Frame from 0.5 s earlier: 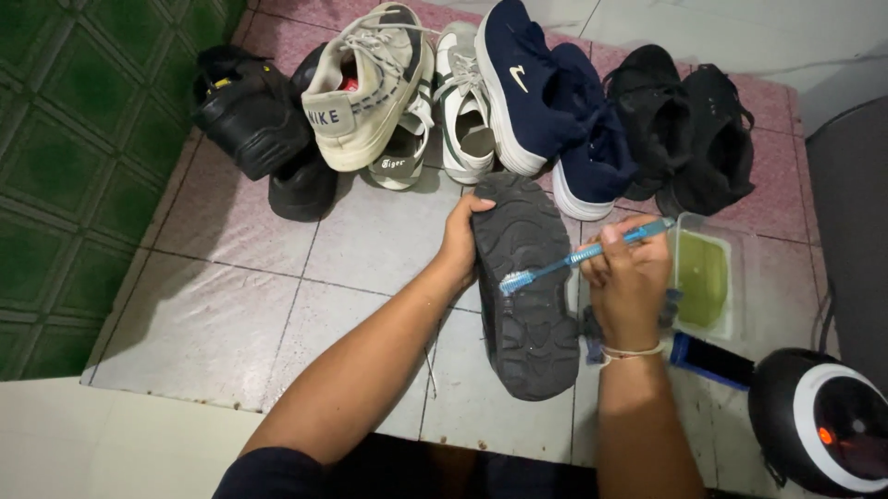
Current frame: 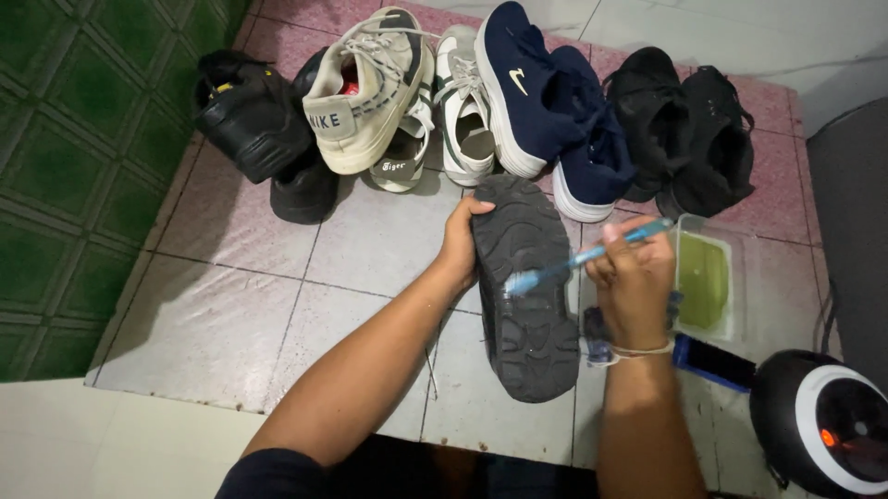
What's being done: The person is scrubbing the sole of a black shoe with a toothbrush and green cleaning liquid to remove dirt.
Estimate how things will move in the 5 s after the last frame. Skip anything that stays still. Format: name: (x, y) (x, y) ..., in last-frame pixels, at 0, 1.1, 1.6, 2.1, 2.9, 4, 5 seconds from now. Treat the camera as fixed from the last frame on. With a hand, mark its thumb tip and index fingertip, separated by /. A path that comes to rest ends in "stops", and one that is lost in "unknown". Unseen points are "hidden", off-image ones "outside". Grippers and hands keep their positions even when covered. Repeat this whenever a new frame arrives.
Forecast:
black shoe with dark grey treaded sole: (526, 288) (526, 286) (521, 285) (511, 276) stops
blue toothbrush: (588, 255) (593, 255) (608, 262) (612, 258) stops
left hand: (492, 201)/(505, 197) (489, 200)/(503, 193) (486, 203)/(503, 194) (466, 200)/(488, 192) stops
right hand: (607, 222)/(621, 225) (611, 221)/(622, 225) (621, 229)/(634, 231) (626, 227)/(638, 234) (638, 221)/(644, 225) (637, 222)/(649, 228) (627, 220)/(639, 228)

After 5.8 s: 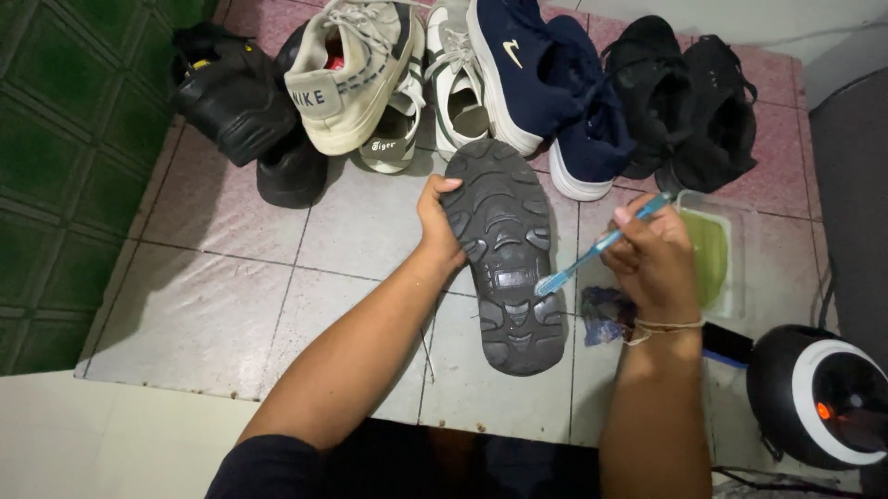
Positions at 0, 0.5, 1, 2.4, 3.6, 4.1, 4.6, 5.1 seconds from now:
black shoe with dark grey treaded sole: (505, 256) (505, 258) (517, 259) (520, 295) stops
blue toothbrush: (602, 244) (604, 243) (605, 234) (631, 231) (652, 240) (623, 229) (607, 232) (651, 237)
left hand: (457, 180)/(481, 171) (456, 184)/(479, 175) (471, 177)/(492, 171) (504, 203)/(526, 203) stops
right hand: (618, 206)/(631, 216) (620, 208)/(631, 213) (621, 199)/(632, 209) (657, 197)/(669, 208) (674, 206)/(688, 220) (655, 199)/(668, 205) (633, 201)/(648, 207) (673, 206)/(687, 218)

